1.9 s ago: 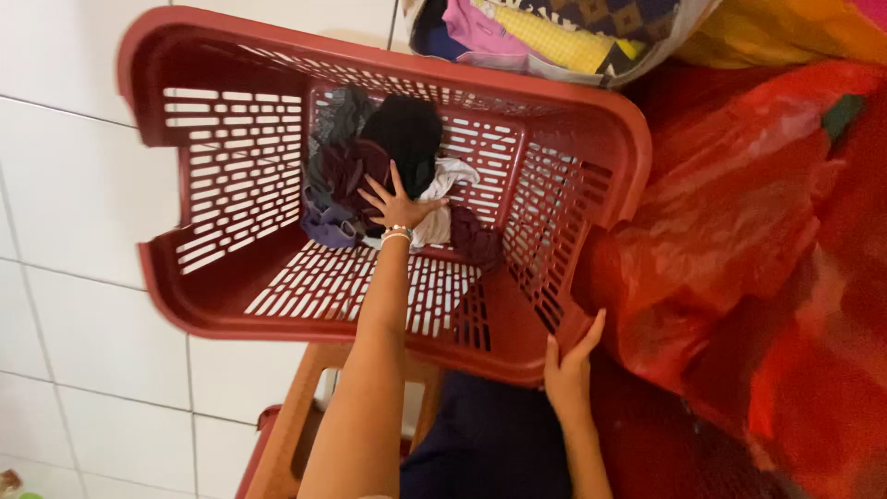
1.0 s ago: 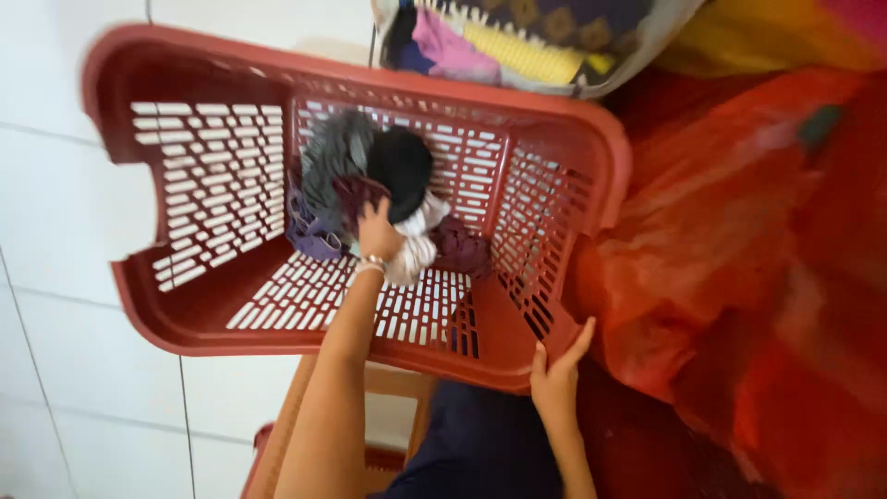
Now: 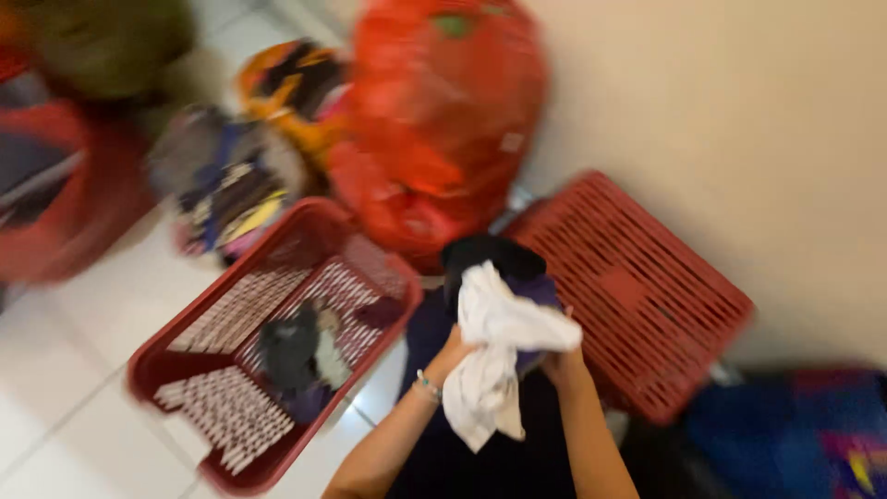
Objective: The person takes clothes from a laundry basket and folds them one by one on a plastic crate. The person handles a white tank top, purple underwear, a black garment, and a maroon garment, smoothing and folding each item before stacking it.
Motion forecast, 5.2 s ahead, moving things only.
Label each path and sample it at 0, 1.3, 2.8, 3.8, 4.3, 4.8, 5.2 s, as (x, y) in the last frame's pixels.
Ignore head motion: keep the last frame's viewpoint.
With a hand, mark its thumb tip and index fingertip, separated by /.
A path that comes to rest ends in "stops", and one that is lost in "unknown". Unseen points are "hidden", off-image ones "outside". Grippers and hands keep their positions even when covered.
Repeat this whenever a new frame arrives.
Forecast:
white tank top: (496, 347) (631, 209) (593, 283) (620, 266) (613, 295) (627, 255) (582, 247)
bunch of black, purple and maroon garments: (510, 277) (724, 218) stops
left hand: (494, 333)/(491, 307) (612, 259)/(618, 222) (632, 243)/(625, 262) (631, 204)/(621, 210) (643, 286)/(651, 263) (603, 211)/(624, 198) (523, 178)/(528, 175)
right hand: (555, 324)/(533, 291) (634, 234)/(644, 229) (642, 282)/(651, 273) (704, 279)/(704, 271) (664, 268)/(675, 250) (719, 280)/(729, 269) (711, 285)/(699, 283)

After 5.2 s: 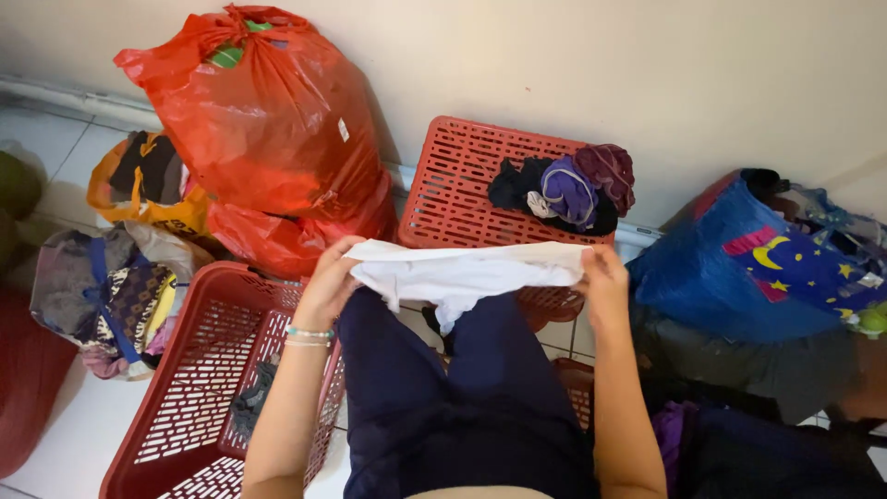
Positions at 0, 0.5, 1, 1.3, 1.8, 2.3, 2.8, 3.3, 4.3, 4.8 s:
white tank top: (464, 273) (489, 278) (506, 315) (554, 339) (531, 324) (506, 252) (471, 268) (454, 249) (467, 275) (415, 139)
left hand: (362, 251)/(369, 244) (348, 259)/(375, 241) (624, 396)/(607, 399) (653, 437)/(627, 446) (493, 256)/(505, 264) (333, 229)/(351, 217) (475, 255)/(470, 202) (327, 222)/(321, 212) (342, 254)/(334, 244) (238, 141)/(231, 132)
right hand: (586, 249)/(580, 251) (630, 275)/(636, 240) (469, 280)/(468, 273) (468, 269)/(467, 261) (494, 289)/(491, 282) (696, 248)/(709, 240) (460, 293)/(465, 256) (573, 249)/(577, 234) (579, 258)/(573, 244) (548, 88)/(549, 84)

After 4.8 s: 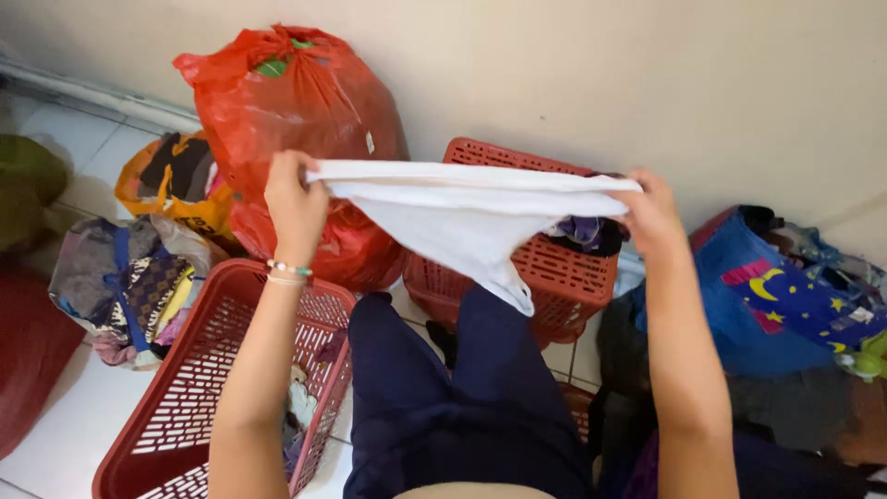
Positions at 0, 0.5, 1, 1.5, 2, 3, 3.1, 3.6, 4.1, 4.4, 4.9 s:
white tank top: (468, 211) (452, 171) (390, 131) (303, 120) (287, 335) (222, 282) (105, 275) (286, 250) (511, 138) (540, 153) (607, 250)
left hand: (314, 178)/(310, 170) (301, 120)/(299, 114) (274, 215)/(301, 178) (88, 237)/(44, 215) (182, 430)/(158, 419) (218, 459)/(226, 451) (256, 471)/(265, 468) (83, 367)/(39, 327) (244, 162)/(231, 126) (358, 92)/(359, 66) (411, 243)/(423, 222)
right hand: (611, 193)/(613, 188) (586, 127)/(597, 114) (515, 192)/(504, 186) (482, 63)/(467, 46) (369, 224)/(360, 231) (364, 168)/(344, 153) (373, 201)/(372, 199) (425, 128)/(410, 125) (747, 97)/(731, 92) (760, 122)/(751, 107) (882, 315)/(882, 300)

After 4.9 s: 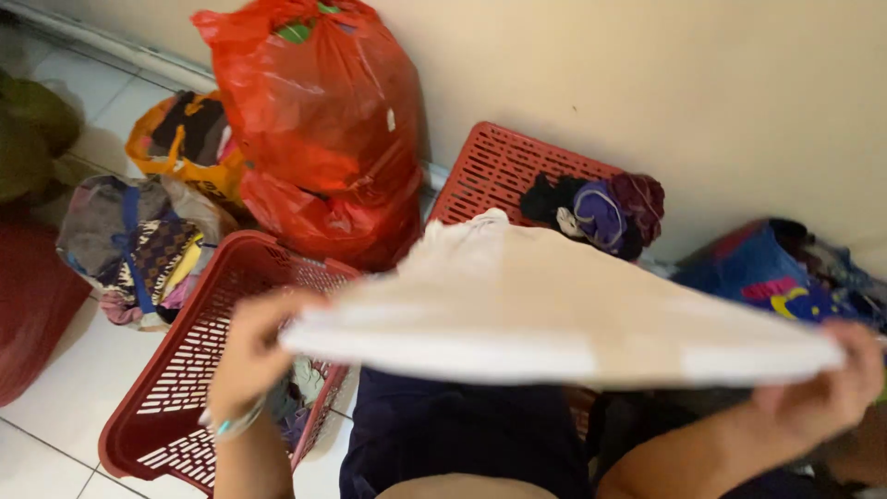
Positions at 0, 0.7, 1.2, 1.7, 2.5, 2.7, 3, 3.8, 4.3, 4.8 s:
white tank top: (534, 312) (524, 290) (523, 291) (520, 268) (540, 242) (536, 247) (523, 234) (525, 296) (562, 249) (527, 251)
left hand: (308, 331)/(322, 304) (431, 245)/(430, 228) (480, 327)/(478, 326) (420, 227)/(417, 232) (383, 180)/(380, 176) (375, 167)/(372, 163) (424, 175)/(401, 131) (403, 255)/(411, 244) (419, 175)/(400, 130) (465, 200)/(460, 175)
right hand: (828, 359)/(829, 343) (641, 288)/(658, 266) (565, 328)/(563, 332) (628, 277)/(627, 276) (722, 282)/(740, 278) (733, 272)/(754, 272) (675, 247)/(689, 233) (682, 330)/(681, 313) (721, 288)/(757, 258) (623, 253)/(639, 226)

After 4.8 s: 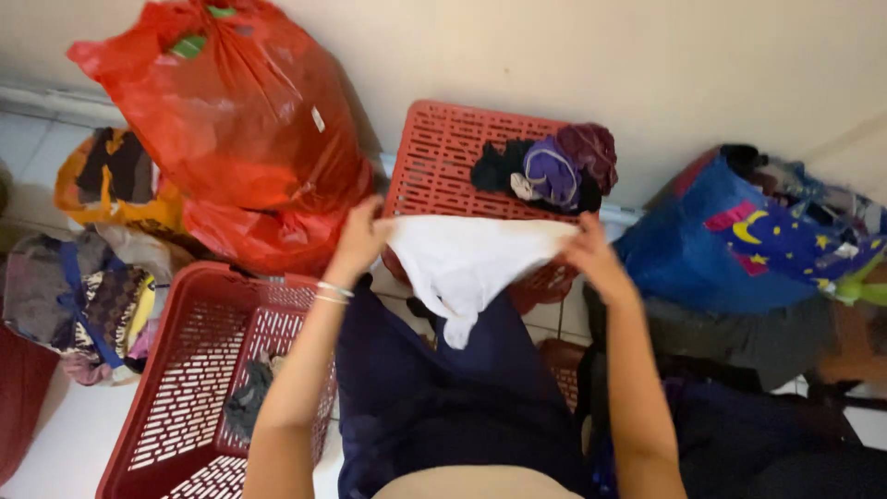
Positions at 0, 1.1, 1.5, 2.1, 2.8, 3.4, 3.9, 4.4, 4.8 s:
white tank top: (471, 261) (479, 261) (477, 260) (474, 259) (480, 252) (492, 303) (469, 327) (483, 274) (483, 270)
left hand: (394, 224)/(383, 198) (426, 344)/(434, 323) (439, 301)/(435, 293) (412, 253)/(415, 271) (386, 222)/(386, 213) (402, 294)/(420, 299) (387, 311)/(399, 307) (344, 231)/(361, 233) (338, 230)/(346, 225)
right hand: (566, 248)/(576, 215) (533, 285)/(530, 289) (480, 293)/(477, 283) (537, 256)/(532, 260) (598, 229)/(597, 226) (586, 273)/(585, 262) (567, 326)/(551, 324) (620, 275)/(627, 259) (642, 263)/(652, 252)

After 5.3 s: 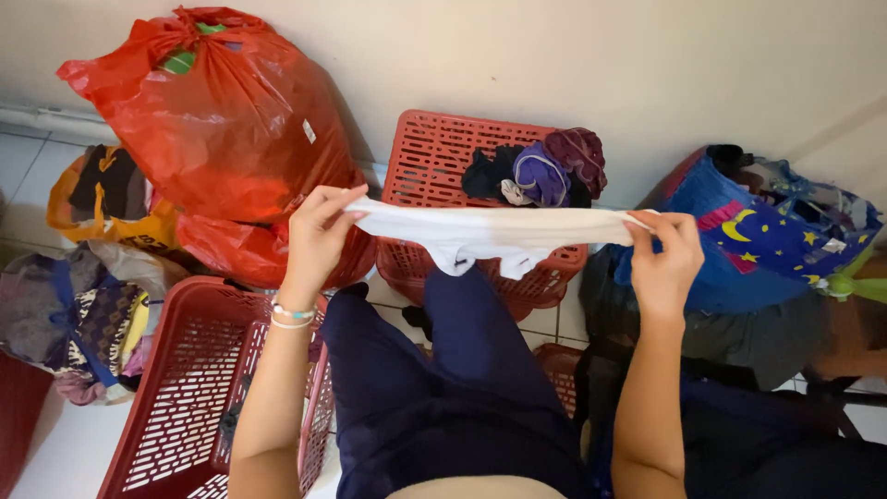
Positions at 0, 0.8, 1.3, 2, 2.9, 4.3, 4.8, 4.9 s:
white tank top: (488, 231) (487, 255) (486, 265) (465, 206) (454, 263) (456, 265) (472, 275) (470, 275)
left hand: (358, 215)/(362, 191) (470, 242)/(469, 239) (476, 254)/(482, 226) (402, 198)/(405, 186) (394, 233)/(401, 229) (443, 327)/(439, 317) (480, 283)/(479, 260) (477, 283)/(476, 261)
right hand: (632, 223)/(636, 211) (516, 237)/(520, 233) (510, 252)/(509, 228) (529, 189)/(527, 180) (530, 223)/(521, 219) (499, 232)/(498, 229) (498, 219)/(499, 219) (503, 223)/(506, 217)

